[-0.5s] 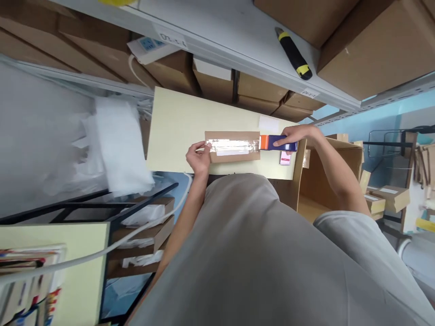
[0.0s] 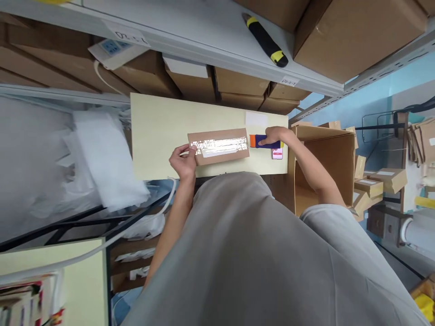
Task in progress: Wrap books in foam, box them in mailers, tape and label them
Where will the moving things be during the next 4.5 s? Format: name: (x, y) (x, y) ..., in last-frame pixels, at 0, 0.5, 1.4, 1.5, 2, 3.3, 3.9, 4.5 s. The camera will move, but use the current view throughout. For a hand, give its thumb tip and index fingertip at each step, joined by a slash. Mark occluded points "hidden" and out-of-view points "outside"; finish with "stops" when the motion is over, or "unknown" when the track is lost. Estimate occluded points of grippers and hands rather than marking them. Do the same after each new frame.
brown cardboard mailer box: (218, 147) (219, 146) (218, 145) (218, 146) (220, 146) (197, 136) (195, 133) (195, 133)
blue and orange tape dispenser: (265, 141) (261, 140) (260, 146) (260, 146) (260, 146) (257, 143) (251, 144) (234, 187)
left hand: (193, 147)/(190, 145) (192, 145)/(189, 144) (204, 147)/(195, 144) (210, 147)/(196, 145) (196, 148)/(193, 145) (198, 155)/(190, 154) (225, 166)/(222, 161) (238, 195)/(232, 193)
right hand: (255, 149)/(268, 145) (252, 144)/(257, 142) (241, 141)/(246, 138) (234, 142)/(244, 139) (243, 139)/(245, 138) (256, 151)/(258, 145) (247, 149)/(250, 147) (234, 195)/(235, 188)

